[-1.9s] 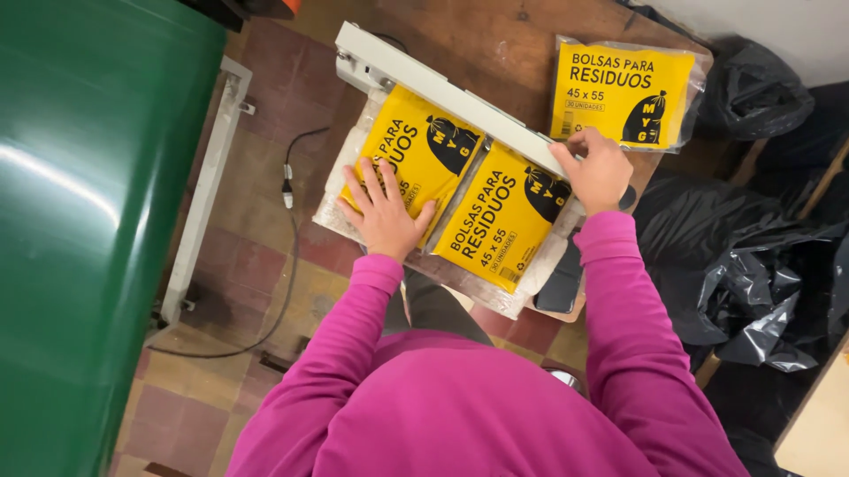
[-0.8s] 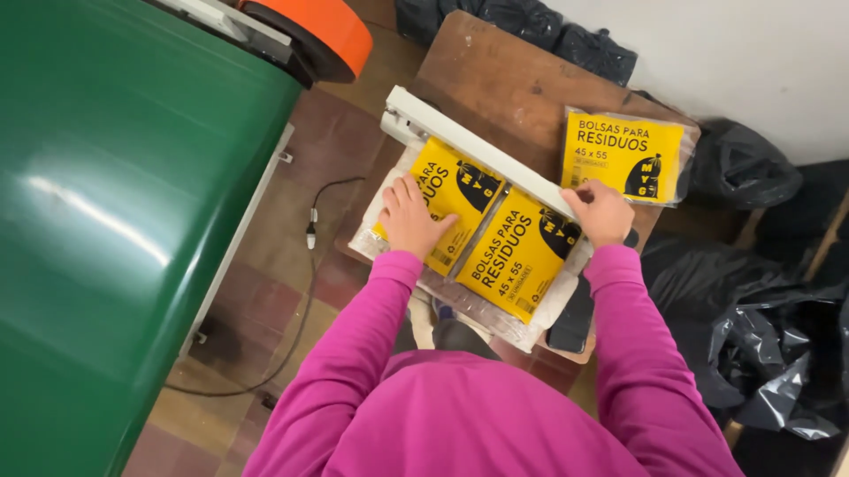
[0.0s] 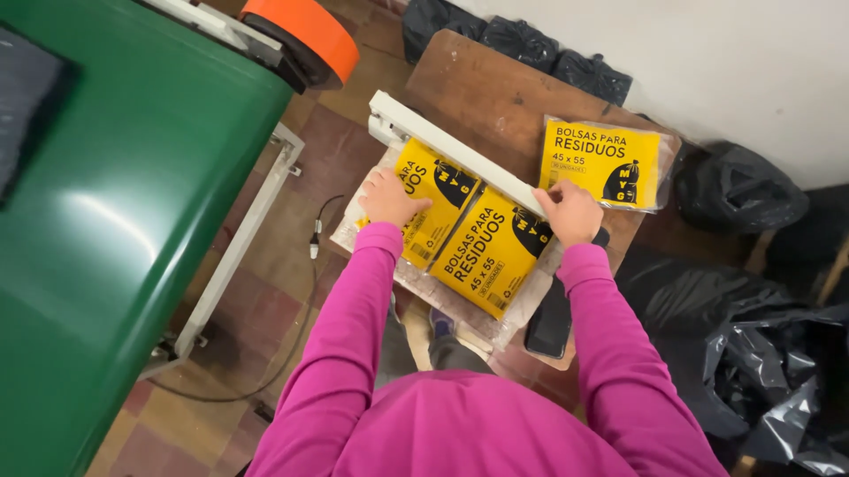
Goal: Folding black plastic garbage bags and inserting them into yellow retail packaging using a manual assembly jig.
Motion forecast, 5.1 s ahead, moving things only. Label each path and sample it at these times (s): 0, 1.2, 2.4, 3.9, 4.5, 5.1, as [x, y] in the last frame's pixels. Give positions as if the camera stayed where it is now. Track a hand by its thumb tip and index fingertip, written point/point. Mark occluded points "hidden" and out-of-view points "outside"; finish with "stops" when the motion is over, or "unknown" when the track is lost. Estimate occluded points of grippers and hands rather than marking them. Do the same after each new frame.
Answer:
yellow pack of garbage bags: [424, 203] [334, 252] outside hidden hidden hidden
yellow pack of garbage bags: [494, 252] [454, 261] outside hidden hidden hidden
white heat sealer lever with black handle: [478, 166] [504, 154] hidden hidden hidden hidden
stack of black garbage bags: hidden [56, 393] [56, 393] outside outside outside
left hand: [428, 202]/[386, 174] [325, 282]/[310, 281] outside outside outside outside
right hand: [536, 189]/[553, 193] [470, 259]/[467, 248] outside [160, 443]/[169, 445] outside outside

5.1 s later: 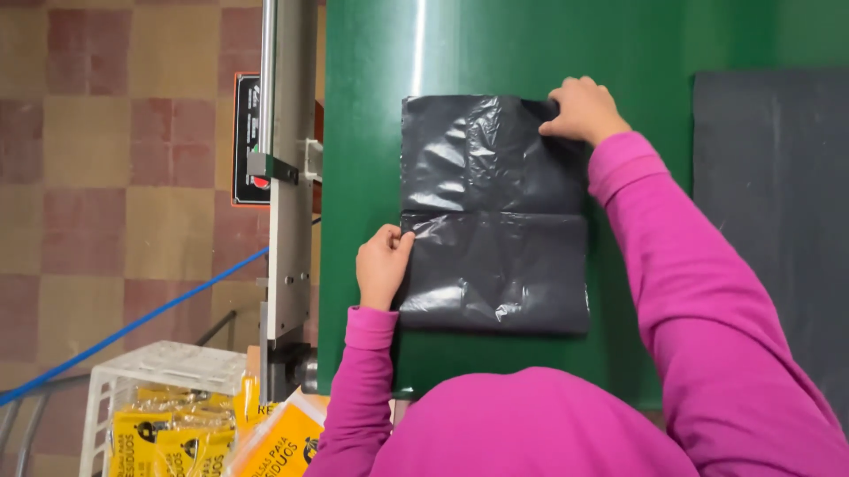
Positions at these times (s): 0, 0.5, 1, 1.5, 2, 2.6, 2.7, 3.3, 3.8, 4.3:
stack of black garbage bags: [494, 215] [503, 270] [483, 257] [414, 281] [445, 278] [530, 296] stops
stack of black garbage bags: [783, 205] [783, 205] [783, 205] [783, 205] [783, 205] [783, 205] [713, 248] [713, 180] [689, 196] [742, 212]
left hand: [411, 234]/[401, 240] [411, 259]/[399, 264] [474, 243]/[471, 208] [379, 352]/[371, 326] [399, 266]/[395, 266] [601, 409]/[634, 375] [655, 427]/[714, 405] [740, 266]/[727, 272] [699, 207]/[675, 221] [745, 170]/[716, 175]
right hand: [543, 135]/[555, 104] [563, 230]/[554, 214] [459, 268]/[467, 219] [432, 331]/[431, 289] [485, 332]/[482, 316] [618, 424]/[602, 413] [665, 422]/[655, 402] outside [828, 65]/outside outside

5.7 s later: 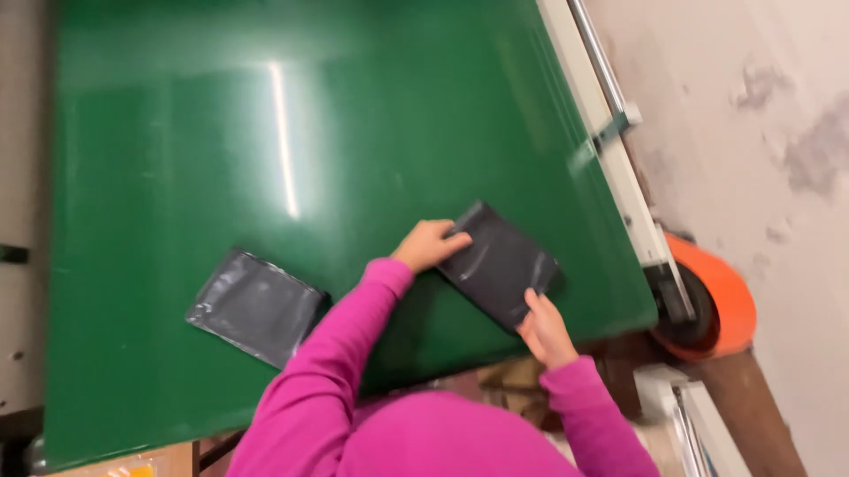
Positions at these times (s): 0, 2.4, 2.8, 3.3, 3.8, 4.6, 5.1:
stack of black garbage bags: [497, 265] [499, 206] [518, 333] [448, 313] [427, 309] [443, 288] hidden
yellow printed packaging sleeve: hidden [228, 239] [370, 207] [356, 200] [366, 204] [401, 254] [405, 268]
left hand: [468, 237]/[458, 237] [307, 257]/[307, 247] [415, 260]/[405, 241] [417, 248]/[405, 232] [382, 274]/[375, 262] [378, 312]/[373, 308] [314, 368]/[312, 359]
right hand: [531, 289]/[518, 277] [496, 247]/[491, 234] [521, 317]/[520, 301] [456, 290]/[461, 284] [432, 269]/[437, 259] unknown

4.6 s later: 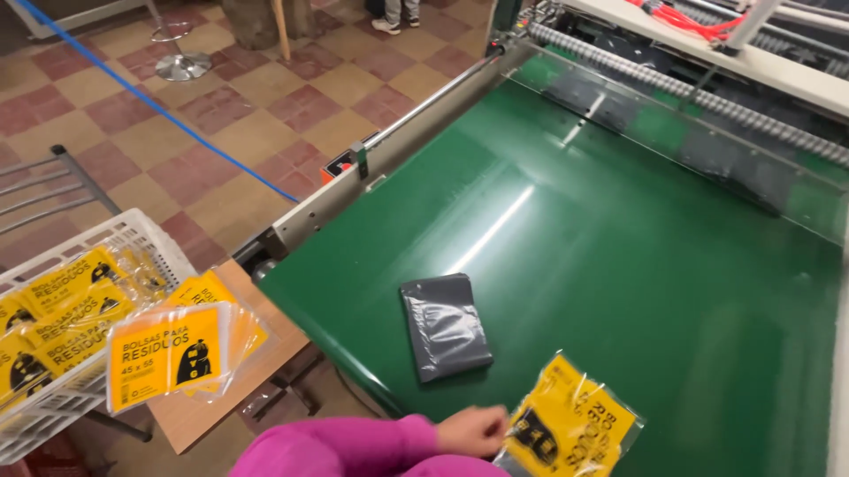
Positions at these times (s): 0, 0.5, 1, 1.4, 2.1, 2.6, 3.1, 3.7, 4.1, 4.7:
stack of black garbage bags: [446, 326] [446, 326] [416, 331] [432, 365] [454, 393] [441, 458] [445, 425] [408, 404] [383, 437] hidden
yellow printed packaging sleeve: [570, 421] [557, 434] [544, 445] stops
yellow printed packaging sleeve: [166, 355] [166, 355] [166, 355] [166, 355] [127, 372] [390, 294] [449, 308] [441, 319] [409, 367] [526, 394]
left hand: [501, 438]/[499, 431] [441, 427]/[443, 418] [421, 293]/[418, 280] [227, 327]/[224, 328] [153, 351]/[157, 354] [412, 333]/[409, 331] [460, 364]/[458, 351] [395, 347]/[387, 340] [361, 392]/[358, 389] [491, 416]/[495, 410]

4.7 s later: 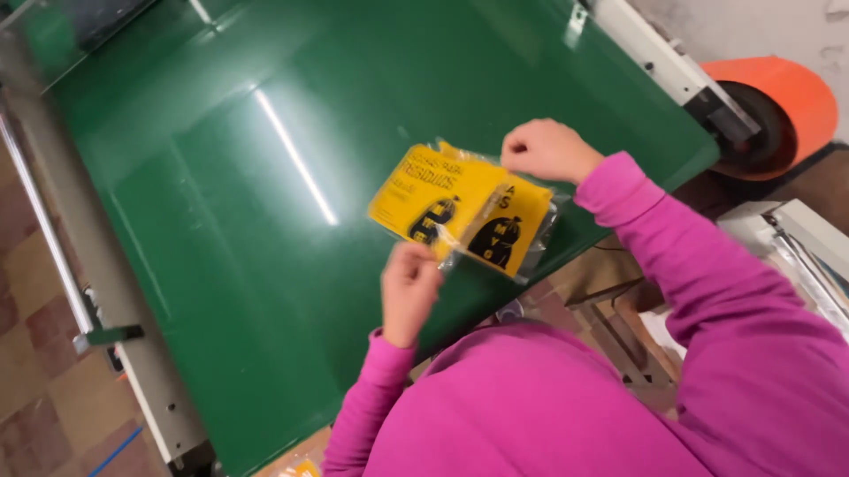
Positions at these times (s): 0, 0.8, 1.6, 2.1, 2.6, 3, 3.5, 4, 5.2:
white heat sealer lever with black handle: [812, 252] [812, 252] [812, 252] [812, 252] [812, 252] [812, 252] [812, 252] [812, 252] outside
yellow printed packaging sleeve: [511, 225] [515, 220] [599, 298] [683, 406] [795, 467] outside outside outside outside
yellow printed packaging sleeve: [435, 199] [511, 204] [599, 289] [716, 443] outside outside [847, 409] outside outside
left hand: [428, 259]/[425, 252] [569, 226]/[529, 172] [616, 277]/[586, 180] [707, 390]/[724, 378] [837, 405]/[829, 408] outside outside outside outside
right hand: [507, 162]/[509, 165] [584, 202]/[590, 199] [636, 262]/[639, 260] outside outside outside outside outside outside

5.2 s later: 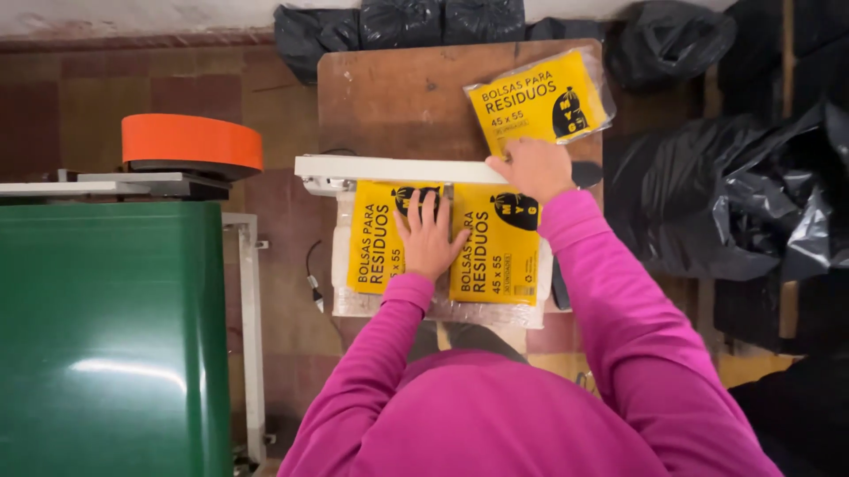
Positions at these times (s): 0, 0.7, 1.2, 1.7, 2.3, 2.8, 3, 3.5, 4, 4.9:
white heat sealer lever with black handle: [446, 170] [437, 174] [435, 169] [434, 168] [433, 160] [428, 163] [427, 161] [433, 159] [438, 161] [444, 180]
yellow printed packaging sleeve: [395, 237] [395, 237] [395, 237] [395, 237] [395, 237] [395, 237] [395, 237] [395, 237] [395, 237] [411, 244]
left hand: [467, 231]/[444, 197] [429, 218]/[399, 192] [431, 236]/[375, 204] [419, 262]/[359, 238] [537, 224]/[510, 187] [537, 250]/[487, 206] [532, 259]/[479, 214] [510, 287]/[470, 247] [432, 260]/[404, 236] [403, 237]/[363, 231]
right hand: [489, 161]/[511, 155] [490, 171]/[504, 154] [490, 169]/[504, 150] [488, 169]/[503, 150] [494, 157]/[509, 141] [492, 160]/[506, 144] [490, 160]/[504, 144] [490, 157]/[505, 144] [491, 159]/[505, 149] [496, 178]/[512, 170]

